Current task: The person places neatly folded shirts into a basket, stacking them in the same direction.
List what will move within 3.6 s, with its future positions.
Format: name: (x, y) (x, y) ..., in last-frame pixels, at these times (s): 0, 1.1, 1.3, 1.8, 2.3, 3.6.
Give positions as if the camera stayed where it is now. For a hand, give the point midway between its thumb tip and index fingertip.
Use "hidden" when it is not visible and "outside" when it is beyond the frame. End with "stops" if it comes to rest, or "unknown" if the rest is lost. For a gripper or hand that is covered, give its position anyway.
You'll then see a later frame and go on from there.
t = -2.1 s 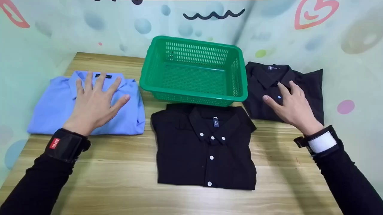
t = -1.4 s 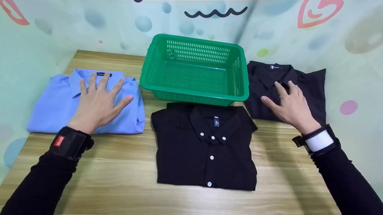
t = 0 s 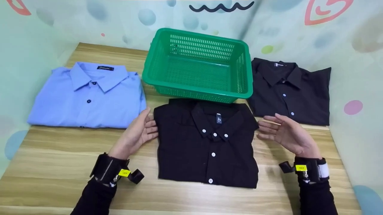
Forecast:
black shirt with white buttons: (206, 143) (205, 144) (205, 144) (205, 145) (205, 145) (205, 135)
left hand: (150, 110) (179, 119) (182, 122) (179, 121) (177, 121) (174, 119)
right hand: (268, 113) (240, 120) (234, 122) (234, 123) (234, 123) (243, 121)

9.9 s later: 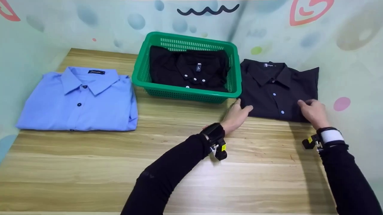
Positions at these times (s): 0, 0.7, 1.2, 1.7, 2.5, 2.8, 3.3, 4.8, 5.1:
dark shirt with blue buttons: (278, 91) (277, 95) (274, 112) (275, 117) (275, 116) (274, 117) (273, 119) (282, 119) (283, 114)
left hand: (244, 97) (251, 106) (248, 130) (235, 107) (250, 98) (246, 96) (244, 100) (265, 99) (267, 95)
right hand: (302, 96) (297, 106) (301, 133) (309, 114) (298, 107) (293, 109) (296, 118) (306, 113) (308, 108)

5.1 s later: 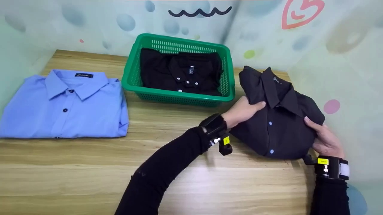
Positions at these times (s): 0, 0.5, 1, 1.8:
dark shirt with blue buttons: (276, 117) (271, 112) (268, 107) (269, 104)
left hand: (261, 99) (253, 94) (248, 88) (249, 86)
right hand: (301, 111) (299, 105) stops

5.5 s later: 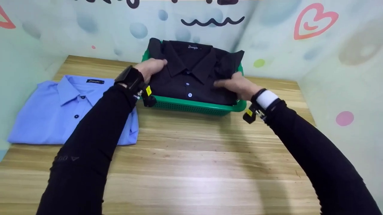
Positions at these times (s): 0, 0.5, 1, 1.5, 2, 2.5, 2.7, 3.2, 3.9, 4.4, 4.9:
light blue folded shirt: (76, 112) (76, 112) (76, 112) (76, 112) (76, 112) (76, 112) (76, 112) (77, 113) (89, 131) (91, 132) (93, 130)
left hand: (161, 58) (161, 65) (161, 71) (160, 70) (159, 67) (123, 72) (105, 83) (118, 109) (124, 143) (75, 95) (54, 102)
right hand: (223, 75) (224, 79) (220, 83) (219, 85) (226, 80) (223, 98) (213, 105) (178, 118) (168, 122) (167, 123) (162, 126)

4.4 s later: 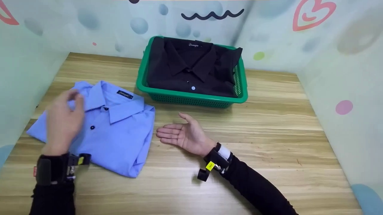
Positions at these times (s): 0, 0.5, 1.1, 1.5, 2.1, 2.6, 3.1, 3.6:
light blue folded shirt: (96, 125) (97, 125) (104, 126) (110, 128) (129, 137) (132, 140) (131, 140) (127, 138)
left hand: (79, 89) (58, 98) (69, 98) (82, 102) (97, 111) (113, 114) (111, 115) (101, 113)
right hand: (170, 116) (166, 119) (163, 121) (163, 120) (164, 121) (161, 129) stops

